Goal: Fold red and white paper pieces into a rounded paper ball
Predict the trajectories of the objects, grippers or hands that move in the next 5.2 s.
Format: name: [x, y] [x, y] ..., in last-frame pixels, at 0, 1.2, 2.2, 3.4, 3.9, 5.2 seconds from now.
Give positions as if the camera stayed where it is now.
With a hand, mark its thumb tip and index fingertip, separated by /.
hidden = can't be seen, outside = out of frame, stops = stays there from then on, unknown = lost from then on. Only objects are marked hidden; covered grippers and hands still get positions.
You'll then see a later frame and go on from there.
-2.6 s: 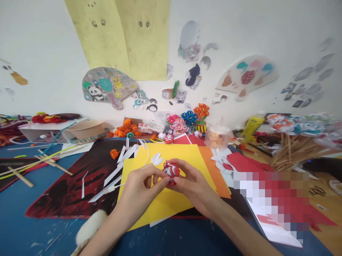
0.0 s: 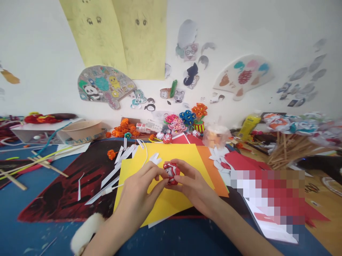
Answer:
red and white paper ball: [172, 173] [170, 175] [171, 175] [170, 182] [171, 189] [169, 181]
left hand: [165, 178]/[167, 180] [167, 179]/[166, 185] [164, 177]/[166, 182] [162, 178]/[161, 181] [168, 182]/[167, 189] [163, 180]/[165, 184]
right hand: [174, 178]/[172, 164] [173, 183]/[170, 166] [174, 181]/[170, 164] [168, 197]/[161, 174] [175, 202]/[162, 188] [172, 187]/[166, 168]

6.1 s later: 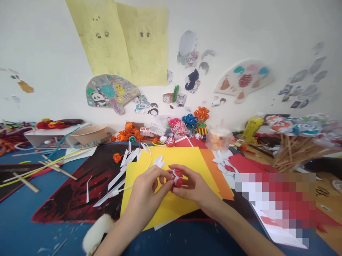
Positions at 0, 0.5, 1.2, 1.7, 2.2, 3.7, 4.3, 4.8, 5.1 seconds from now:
red and white paper ball: [176, 178] [176, 177] [175, 183] [176, 185] [176, 184] [178, 185] [178, 183] [178, 181] [177, 176]
left hand: [170, 181]/[171, 183] [172, 181]/[174, 184] [171, 186]/[170, 190] [173, 187]/[172, 191] [173, 186]/[174, 191] [173, 187]/[173, 190] [175, 184]/[175, 190] [175, 183]/[174, 188] [174, 172]/[172, 178]
right hand: [173, 193]/[169, 169] [180, 176]/[175, 168] [174, 187]/[167, 174] [173, 187]/[166, 174] [174, 184]/[168, 172] [172, 185]/[169, 175] [173, 191]/[168, 174] [172, 187]/[169, 173] [171, 177]/[169, 166]

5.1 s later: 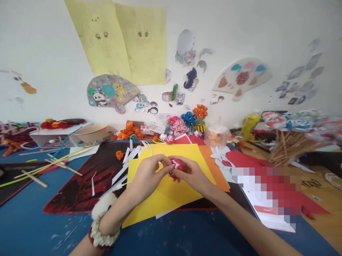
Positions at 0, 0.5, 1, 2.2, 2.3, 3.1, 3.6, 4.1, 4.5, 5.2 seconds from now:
red and white paper ball: [176, 169] [174, 169] [176, 171] [174, 170] [174, 170] [171, 180] [173, 176] stops
left hand: [173, 165]/[171, 171] [173, 166]/[171, 173] [171, 170]/[170, 175] [169, 173]/[169, 174] [168, 173]/[169, 175] [165, 182]/[166, 186] [167, 178]/[167, 182] [168, 177]/[169, 181] [168, 178]/[171, 181] [169, 179]/[172, 184]
right hand: [171, 170]/[168, 160] [169, 172]/[166, 162] [171, 176]/[168, 163] [173, 178]/[171, 163] [172, 178]/[170, 163] [167, 185]/[165, 172] [168, 182]/[166, 168] [170, 182]/[165, 165] stops

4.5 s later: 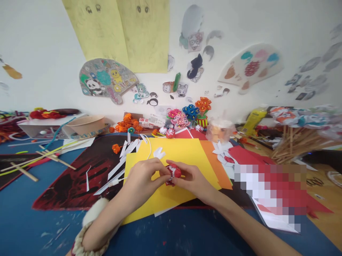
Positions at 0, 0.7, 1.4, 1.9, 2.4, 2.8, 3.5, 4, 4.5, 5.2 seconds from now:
red and white paper ball: [174, 174] [174, 174] [173, 174] [173, 175] [173, 177] [173, 176] [173, 172] [177, 169] [175, 167] [174, 167]
left hand: [168, 176]/[171, 179] [169, 177]/[172, 182] [169, 179]/[171, 184] [167, 178]/[169, 183] [167, 179]/[169, 185] [167, 178]/[168, 183] [166, 168]/[168, 173] [170, 173]/[172, 175] [167, 167]/[168, 168] [165, 169]/[166, 171]
right hand: [170, 180]/[165, 161] [170, 181]/[165, 162] [169, 183]/[164, 163] [169, 183]/[164, 163] [169, 185]/[163, 167] [168, 183]/[163, 166] [173, 184]/[168, 162] [174, 181]/[174, 161] [173, 180]/[172, 159] [177, 171]/[171, 154]

